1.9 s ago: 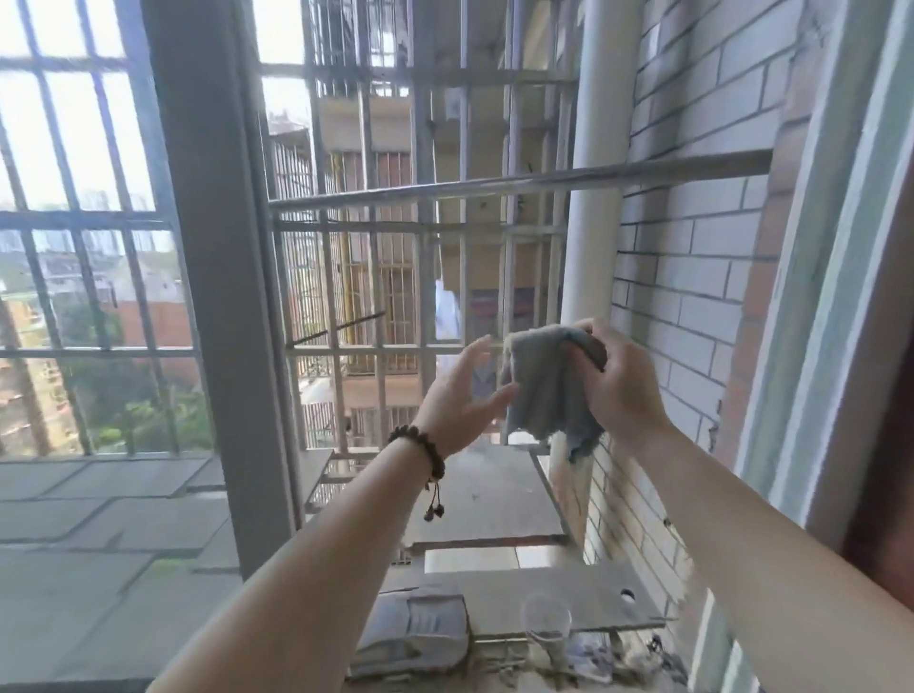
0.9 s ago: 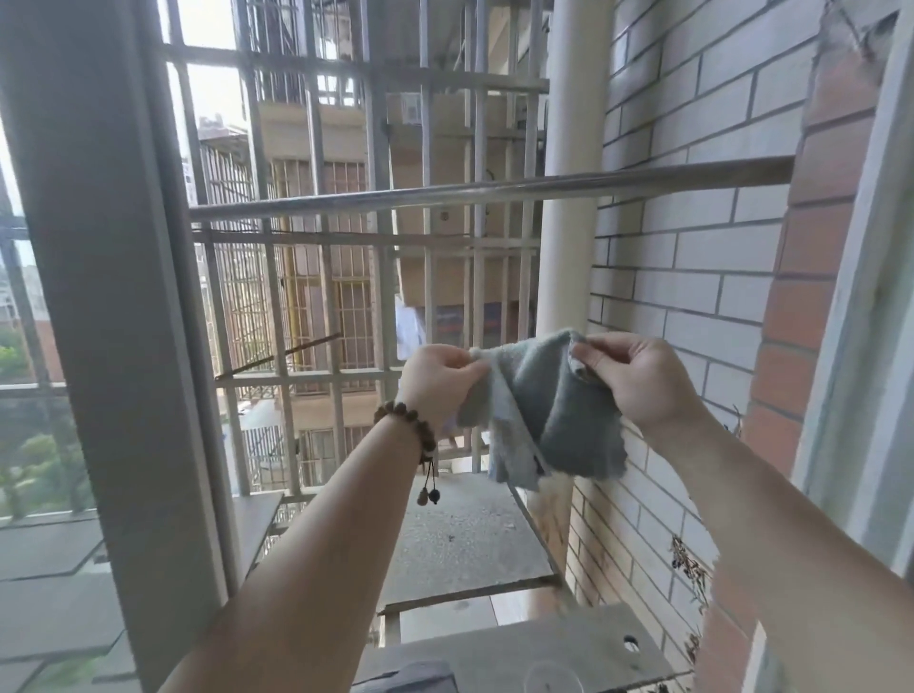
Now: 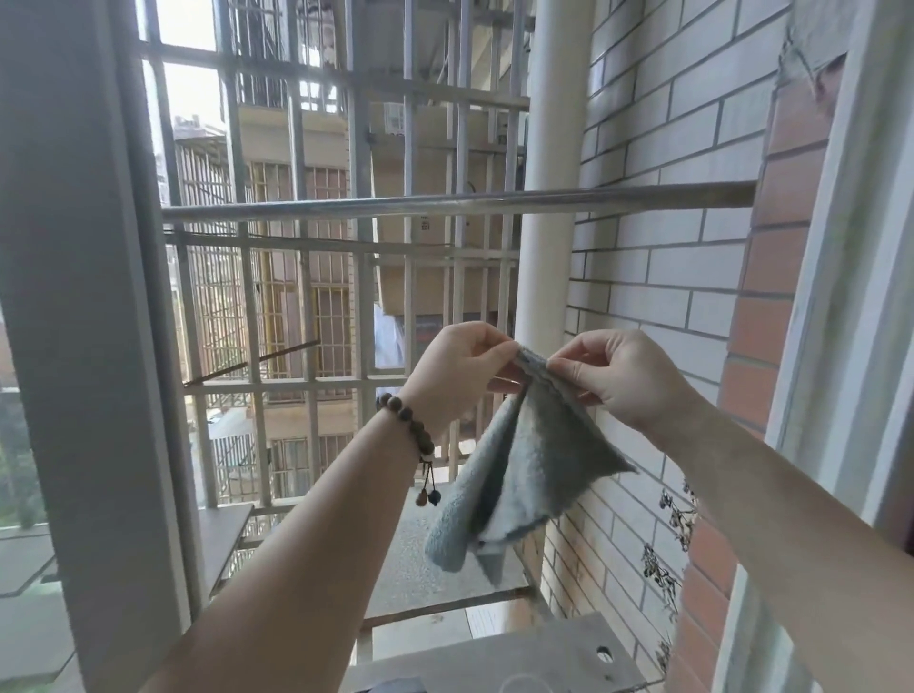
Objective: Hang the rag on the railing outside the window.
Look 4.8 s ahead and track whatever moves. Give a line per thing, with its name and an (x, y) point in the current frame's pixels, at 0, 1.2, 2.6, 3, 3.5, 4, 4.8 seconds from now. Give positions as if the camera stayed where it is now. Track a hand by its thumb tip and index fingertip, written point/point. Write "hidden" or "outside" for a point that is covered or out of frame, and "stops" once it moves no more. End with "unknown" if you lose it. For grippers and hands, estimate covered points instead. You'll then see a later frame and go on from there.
grey-green rag with scalloped edges: (526, 460) (538, 325) (543, 262) (543, 255) (542, 248) stops
left hand: (512, 348)/(516, 356) (430, 228)/(431, 237) (468, 191)/(470, 193) (472, 180)/(472, 180) (465, 166)/(470, 164) (476, 178)/(479, 180) (456, 285)/(449, 297)
right hand: (546, 364)/(545, 371) (680, 215)/(660, 220) (605, 183)/(603, 189) (598, 176)/(602, 179) (603, 168)/(606, 175) (599, 166)/(602, 171) (616, 269)/(646, 272)

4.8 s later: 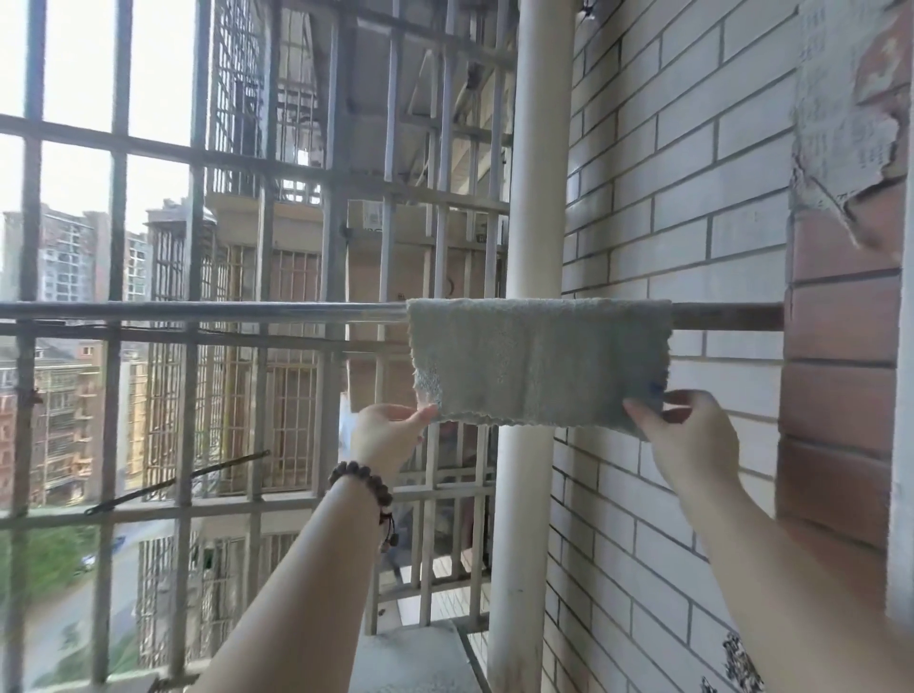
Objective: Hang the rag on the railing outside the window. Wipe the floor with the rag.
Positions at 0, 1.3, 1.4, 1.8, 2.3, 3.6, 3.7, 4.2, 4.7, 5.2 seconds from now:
left hand: (435, 406)/(427, 419) (417, 424)/(380, 392) (422, 444)/(381, 399) (439, 642)/(397, 547) outside unknown
right hand: (627, 394)/(661, 397) (645, 437)/(689, 388) (643, 456)/(684, 403) (610, 622)/(638, 550) outside unknown

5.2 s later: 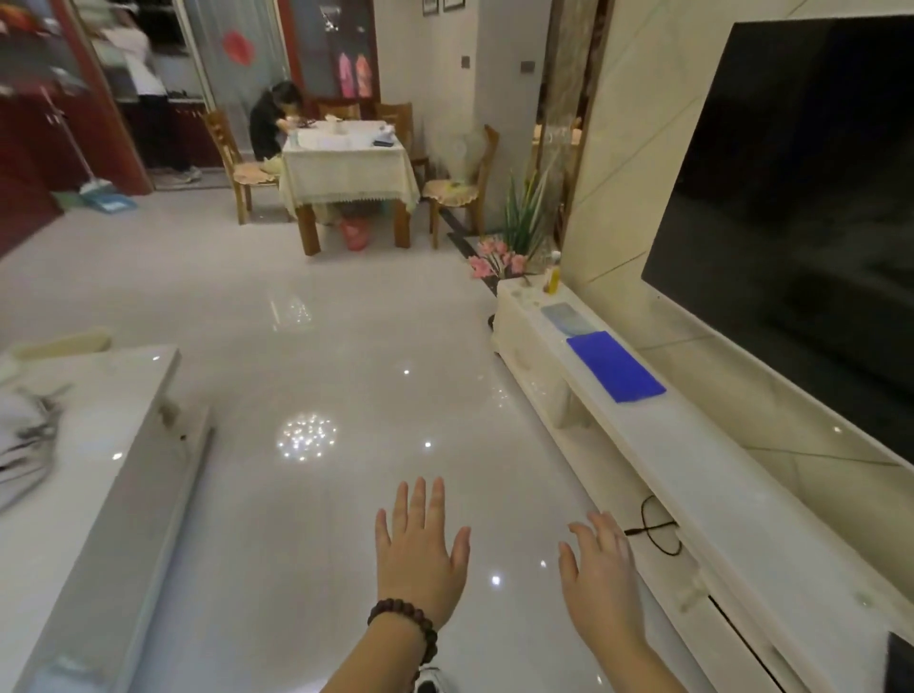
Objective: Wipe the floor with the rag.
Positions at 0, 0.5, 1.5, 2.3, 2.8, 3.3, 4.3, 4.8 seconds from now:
grey rag with light blue trim: (566, 319) (566, 319) (566, 319) (566, 319) (569, 318) (562, 302) (559, 309) (544, 286)
left hand: (463, 518)/(434, 470) (463, 331)/(448, 310) (538, 254)/(537, 247) (557, 297)/(564, 292) (562, 317)/(571, 308) (553, 310)/(563, 302) (539, 298)/(544, 294) (523, 278)/(525, 272)
right hand: (564, 551)/(569, 536) (523, 364)/(529, 358) (561, 280)/(568, 284) (575, 316)/(582, 319) (582, 326)/(590, 329) (576, 296)/(576, 297) (550, 306)/(561, 310) (540, 289)/(548, 287)

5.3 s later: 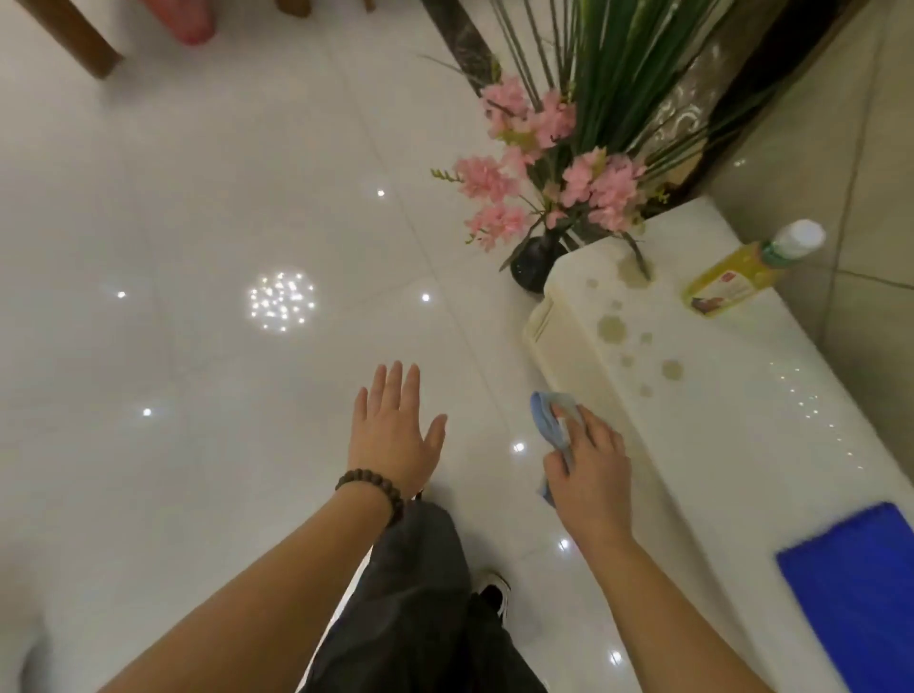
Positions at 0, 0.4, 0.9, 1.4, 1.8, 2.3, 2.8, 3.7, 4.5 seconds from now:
grey rag with light blue trim: (557, 432) (393, 416) (298, 370) (335, 328) (353, 333) (423, 297) (370, 288) (383, 309) (442, 302)
left hand: (442, 406)/(409, 359) (271, 422)/(236, 391) (204, 402)/(177, 384) (293, 360)/(273, 347) (325, 349)/(303, 334) (329, 347)/(306, 334) (330, 347)/(308, 336) (329, 347)/(307, 335) (336, 366)/(313, 352)
right hand: (555, 451)/(558, 417) (389, 435)/(388, 394) (295, 383)/(294, 352) (337, 336)/(329, 319) (343, 345)/(344, 320) (411, 306)/(417, 285) (360, 304)/(351, 285) (367, 312)/(374, 295) (428, 303)/(443, 293)

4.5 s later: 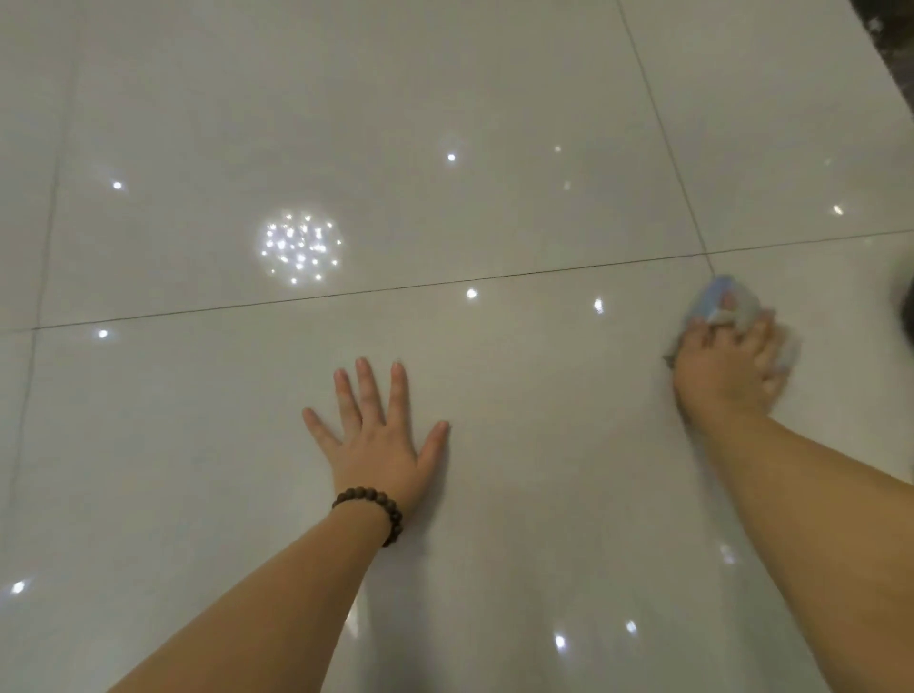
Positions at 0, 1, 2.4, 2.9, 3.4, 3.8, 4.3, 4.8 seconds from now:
grey rag with light blue trim: (734, 329) (432, 293) outside (246, 290) (97, 431) (79, 573) (471, 325) (536, 360)
left hand: (440, 417)/(390, 362) (178, 516)/(89, 510) (174, 513)/(102, 507) (138, 528)/(46, 520) (97, 663)/outside (93, 666)/outside (357, 574)/(218, 581) (364, 570)/(221, 576)
right hand: (702, 322)/(728, 308) (379, 320)/(409, 283) (4, 507)/outside (212, 322)/(235, 280) (94, 475)/(88, 429) (61, 640)/(44, 592) (431, 354)/(459, 320) (514, 396)/(526, 349)

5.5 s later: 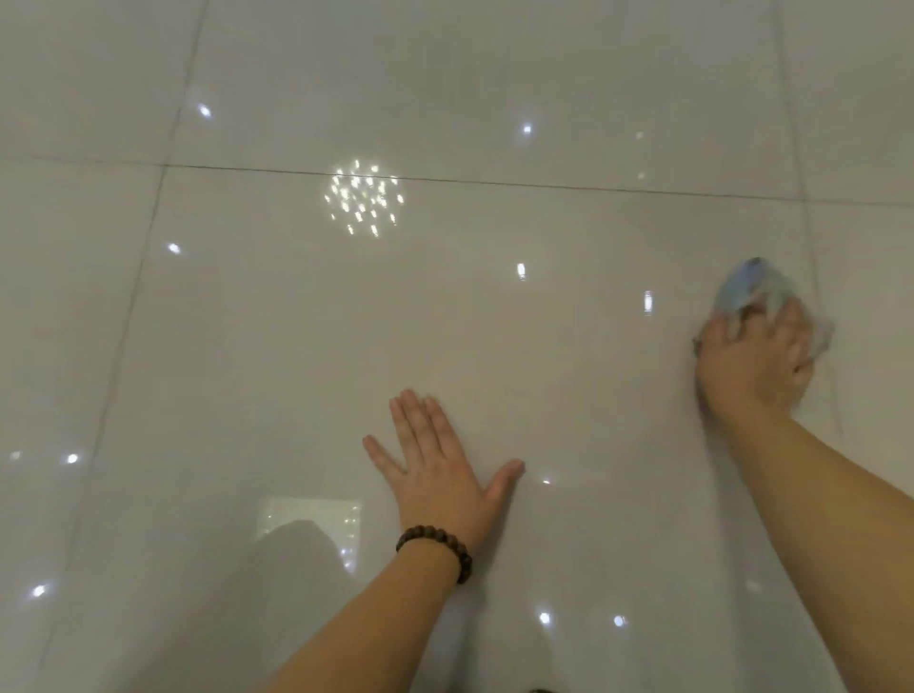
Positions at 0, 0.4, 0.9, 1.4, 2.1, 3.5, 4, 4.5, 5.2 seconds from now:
grey rag with light blue trim: (767, 310) (580, 362) (542, 377) (697, 414) (288, 537) (82, 515) (161, 590) (286, 492) (314, 570)
left hand: (514, 452)/(425, 401) (528, 482)/(423, 395) (528, 497)/(425, 392) (506, 493)/(424, 395) outside (155, 677)/outside (153, 679)/outside (160, 685)/outside outside
right hand: (715, 320)/(748, 303) (551, 399)/(554, 349) (505, 399)/(510, 347) (643, 411)/(669, 377) (277, 605)/(262, 554) (58, 557)/(60, 504) (177, 642)/(140, 608) (289, 539)/(272, 486) (316, 607)/(300, 528)

